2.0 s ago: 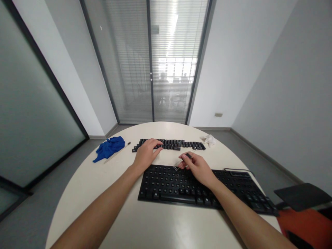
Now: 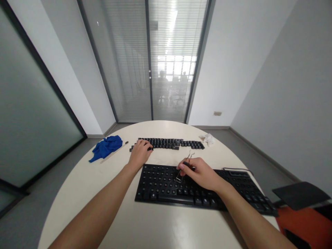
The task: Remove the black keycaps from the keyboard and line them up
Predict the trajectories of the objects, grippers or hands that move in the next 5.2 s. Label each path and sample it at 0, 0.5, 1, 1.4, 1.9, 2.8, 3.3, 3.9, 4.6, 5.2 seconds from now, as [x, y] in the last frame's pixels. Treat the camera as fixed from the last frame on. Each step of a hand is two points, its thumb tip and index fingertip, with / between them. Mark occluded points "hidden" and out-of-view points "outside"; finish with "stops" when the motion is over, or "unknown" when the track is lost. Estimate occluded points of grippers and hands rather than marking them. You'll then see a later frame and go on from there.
black keyboard: [200, 187] [200, 187] [200, 187] [200, 187] [200, 187] [197, 180] stops
wire keycap puller with black handle: [185, 166] [184, 175] [183, 177] [184, 178] [183, 179] [180, 169] [180, 166] [187, 157] [188, 156] [188, 154]
black keycap: [181, 192] [181, 192] [181, 192] hidden hidden hidden hidden [177, 166] [177, 164] [177, 163]
left hand: [151, 150]/[153, 148] [152, 148]/[153, 145] [171, 173]/[175, 166] [174, 195]/[179, 178] [175, 206]/[178, 181] [175, 199]/[176, 172] [174, 198]/[176, 170] [175, 173]/[176, 166] [176, 167]/[178, 162] [175, 164]/[178, 161]
right hand: [180, 165]/[178, 171] [177, 176]/[176, 182] [177, 182]/[178, 185] [176, 183]/[180, 189] [178, 185]/[179, 190] [176, 173]/[179, 181] [176, 169]/[178, 178] [182, 157]/[179, 164] [182, 157]/[179, 162] [183, 155]/[177, 158]

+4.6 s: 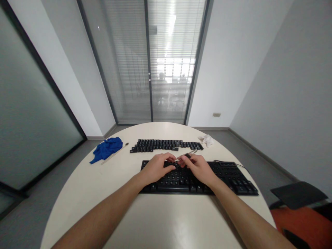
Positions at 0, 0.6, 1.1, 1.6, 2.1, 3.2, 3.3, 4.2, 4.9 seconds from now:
wire keycap puller with black handle: [187, 156] [187, 155] [186, 155] [189, 153] [186, 156] [184, 157] [184, 157] [185, 168] [185, 172]
black keycap: [176, 164] [176, 163] [171, 155] [167, 147] [155, 147] stops
left hand: [175, 167]/[178, 162] [175, 165]/[177, 161] [176, 167]/[178, 166] [167, 149]/[168, 146] [157, 148]/[158, 146] [156, 150]/[157, 150] [156, 150]/[157, 149] [175, 166]/[180, 158] [177, 178]/[183, 168]
right hand: [181, 158]/[178, 163] [182, 156]/[177, 159] [180, 156]/[177, 161] [183, 152]/[179, 157] [181, 154]/[177, 159] [178, 157]/[176, 163] [179, 157]/[176, 162] [181, 172]/[186, 178] [181, 177]/[188, 183]

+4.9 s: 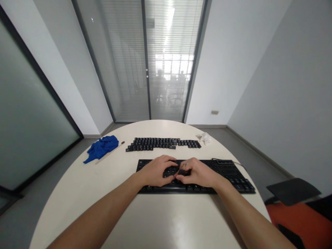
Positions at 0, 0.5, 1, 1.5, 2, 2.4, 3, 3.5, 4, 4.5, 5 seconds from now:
wire keycap puller with black handle: [182, 172] [185, 171] [185, 166] [186, 166] [186, 160] [185, 158] [186, 155] stops
black keycap: hidden hidden hidden [180, 176] [176, 167] [174, 163] [174, 162] [174, 164] [176, 166] [161, 135] [157, 143]
left hand: [173, 177]/[180, 167] [173, 180]/[180, 169] [174, 183]/[181, 169] [174, 184]/[180, 170] [176, 172]/[177, 167] [173, 165]/[175, 163] [173, 163]/[175, 159] [174, 165]/[177, 163] [175, 167]/[179, 166] [160, 136]/[161, 133] [158, 145]/[158, 143]
right hand: [178, 176]/[185, 183] [178, 175]/[176, 174] [178, 168]/[178, 172] [178, 168]/[180, 176] [178, 159]/[178, 166] [178, 159]/[176, 163] [179, 155]/[174, 158] [178, 156]/[175, 157] [178, 156]/[176, 157] [181, 151]/[179, 155] [179, 153]/[178, 159]

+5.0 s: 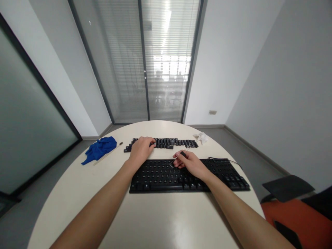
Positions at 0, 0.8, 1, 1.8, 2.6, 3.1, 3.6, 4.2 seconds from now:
wire keycap puller with black handle: [183, 155] [181, 156] [181, 156] [185, 158] [183, 170] [178, 167] [176, 164] [179, 157]
black keycap: hidden hidden hidden [180, 180] hidden hidden hidden [171, 167]
left hand: [155, 145]/[155, 143] [153, 149]/[154, 148] [153, 149]/[155, 148] [153, 150]/[155, 147] [174, 194]/[178, 165] [170, 189]/[175, 169] [169, 184]/[176, 169] [171, 173]/[173, 164]
right hand: [175, 153]/[174, 158] [174, 153]/[174, 160] [174, 153]/[174, 160] [178, 155]/[177, 163] [175, 176]/[177, 180] [173, 171]/[175, 176] [174, 170]/[174, 178] [174, 159]/[173, 167]

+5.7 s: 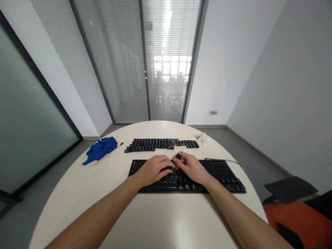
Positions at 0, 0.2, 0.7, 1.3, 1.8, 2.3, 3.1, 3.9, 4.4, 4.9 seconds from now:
wire keycap puller with black handle: [179, 157] [179, 157] [180, 158] [180, 158] [180, 158] [182, 157] [186, 158] [181, 167] [180, 171] [180, 167]
black keycap: [171, 167] [169, 157] [162, 139] [158, 147] [156, 149] stops
left hand: [173, 171]/[175, 169] [169, 159]/[171, 157] [162, 140]/[163, 138] [159, 149]/[160, 147] [157, 150]/[158, 148] [157, 150]/[158, 148] [157, 150]/[159, 147] [173, 187]/[177, 168] [170, 195]/[176, 172] [169, 195]/[175, 171]
right hand: [173, 159]/[173, 162] [174, 158]/[175, 163] [175, 158]/[176, 164] [175, 158]/[176, 164] [175, 158]/[176, 165] [177, 157]/[178, 163] [181, 158]/[182, 164] [177, 170]/[180, 175] [175, 177]/[175, 177] [176, 173]/[179, 179]

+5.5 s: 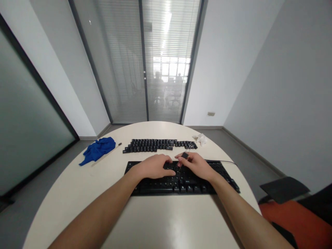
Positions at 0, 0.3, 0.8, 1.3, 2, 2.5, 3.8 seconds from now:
black keycap: [177, 167] [178, 163] [176, 163] [177, 162] [178, 165] [165, 133] [159, 150]
left hand: [175, 174]/[173, 164] [177, 166]/[177, 164] [176, 165]/[177, 161] [176, 165]/[179, 160] [180, 167]/[181, 166] [164, 135]/[165, 132] [159, 151]/[161, 150]
right hand: [179, 158]/[178, 166] [181, 154]/[178, 153] [179, 155]/[178, 158] [180, 154]/[177, 155] [181, 153]/[182, 160] stops

